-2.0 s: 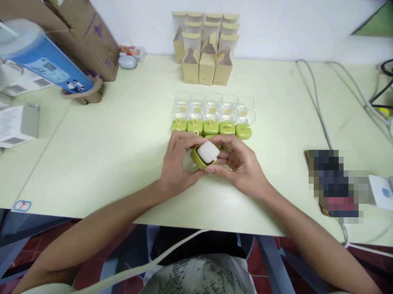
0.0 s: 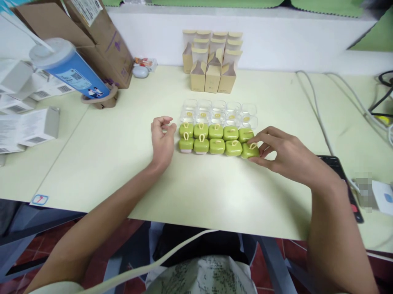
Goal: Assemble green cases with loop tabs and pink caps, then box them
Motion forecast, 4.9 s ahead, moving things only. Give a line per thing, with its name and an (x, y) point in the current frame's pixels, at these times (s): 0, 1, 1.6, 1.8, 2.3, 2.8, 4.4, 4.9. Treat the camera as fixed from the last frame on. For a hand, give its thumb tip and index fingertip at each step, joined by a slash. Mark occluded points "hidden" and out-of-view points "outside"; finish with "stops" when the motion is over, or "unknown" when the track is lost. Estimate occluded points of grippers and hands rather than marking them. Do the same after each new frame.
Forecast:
right hand: (247, 157)/(248, 148) (263, 128)/(271, 123) (268, 95)/(263, 88) (264, 96)/(258, 88) (269, 98)/(260, 94) (272, 111)/(268, 106) (256, 114)/(262, 109) (255, 115)/(262, 109)

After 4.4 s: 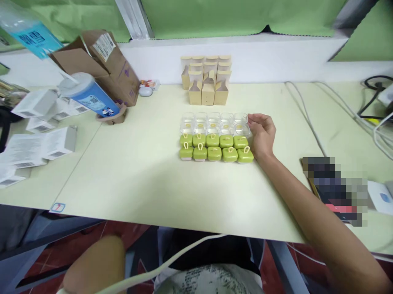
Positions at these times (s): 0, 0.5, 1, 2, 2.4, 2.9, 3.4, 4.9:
green case with loop tab: (186, 140) (186, 140) (186, 140) (186, 140) (186, 140) (186, 140) (184, 141) (187, 117)
right hand: (249, 123)/(254, 117) (249, 123)/(254, 118) (252, 124)/(258, 117) (251, 124)/(256, 117) (250, 124)/(255, 118) (225, 102)/(216, 97) (190, 132)/(183, 133) (191, 112)/(186, 112)

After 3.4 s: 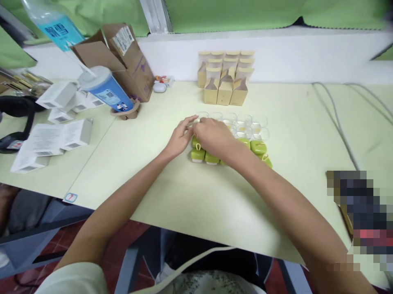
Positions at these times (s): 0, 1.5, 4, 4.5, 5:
green case with loop tab: (196, 141) (201, 116) stops
left hand: (196, 126)/(198, 118) (195, 123)/(197, 117) (205, 134)/(202, 122) (204, 136)/(199, 116) (197, 129)/(197, 117)
right hand: (204, 133)/(195, 133) (205, 111)/(200, 111) unknown

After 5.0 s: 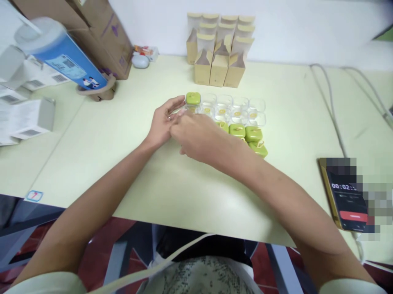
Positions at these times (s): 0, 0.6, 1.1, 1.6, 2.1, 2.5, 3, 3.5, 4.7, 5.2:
green case with loop tab: hidden hidden (191, 102) (188, 112) (186, 113) (191, 111) stops
green case with loop tab: (203, 129) (203, 129) (203, 129) (203, 129) (203, 129) (203, 126) (204, 93) (210, 90) (208, 102) (208, 100)
left hand: (186, 112)/(186, 99) (184, 111)/(184, 101) (190, 129)/(183, 99) (194, 123)/(183, 101) (191, 124)/(183, 102) (190, 124)/(183, 102) (190, 114)/(182, 94) (196, 80)/(199, 87) (188, 75)/(202, 95) (181, 75)/(199, 93)
right hand: (182, 140)/(173, 138) (187, 140)/(175, 136) (192, 111)/(186, 98) (192, 117)/(185, 105) (195, 112)/(188, 109) (196, 110)/(199, 110) (209, 76)/(205, 82) (214, 83)/(207, 86) (209, 101)/(204, 97) (209, 87)/(204, 78)

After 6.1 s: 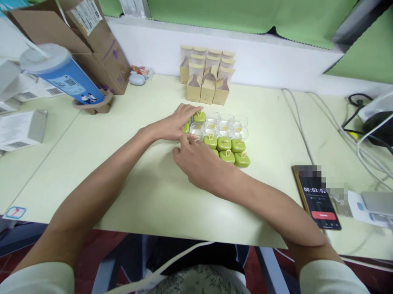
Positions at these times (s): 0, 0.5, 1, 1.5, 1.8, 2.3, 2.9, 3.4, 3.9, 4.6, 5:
green case with loop tab: (199, 134) (201, 122) (197, 126) stops
green case with loop tab: (210, 142) (210, 142) (210, 142) (210, 142) (210, 142) (210, 142) (210, 142) (208, 143) (227, 76) (216, 113) (214, 113)
left hand: (195, 140)/(206, 111) (198, 145)/(205, 110) (199, 141)/(205, 105) (199, 142)/(204, 105) (199, 143)/(205, 105) (188, 145)/(197, 94) (184, 139)/(190, 100) (186, 140)/(191, 107) (201, 142)/(207, 109) stops
right hand: (196, 161)/(184, 154) (207, 127)/(196, 120) (204, 130)/(195, 127) (203, 134)/(197, 130) (205, 131)/(199, 131) (206, 125)/(200, 120) (217, 137)/(210, 136) (219, 138)/(207, 138) (231, 77)/(229, 71) (217, 119)/(213, 109) (215, 117)/(212, 108)

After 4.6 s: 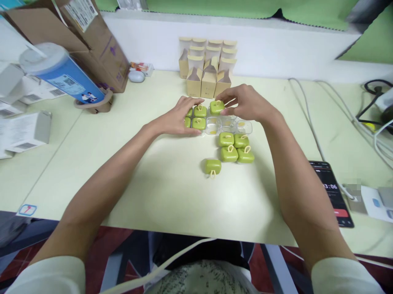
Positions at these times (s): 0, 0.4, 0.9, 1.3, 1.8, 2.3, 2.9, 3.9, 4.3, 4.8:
green case with loop tab: (212, 167) (212, 167) (212, 167) (212, 167) (212, 167) (212, 167) (212, 167) (216, 133) (217, 116) (216, 122)
left hand: (201, 137)/(206, 102) (202, 137)/(206, 101) (202, 136)/(205, 101) (203, 136)/(205, 101) (201, 137)/(206, 101) (202, 138)/(205, 102) (201, 140)/(207, 96) (186, 139)/(197, 97) (187, 138)/(194, 97) (197, 142)/(203, 98)
right hand: (218, 113)/(214, 103) (217, 111)/(213, 102) (213, 112)/(215, 101) (219, 117)/(216, 107) (215, 115)/(214, 109) (212, 116)/(212, 111) (213, 124)/(211, 112) unknown

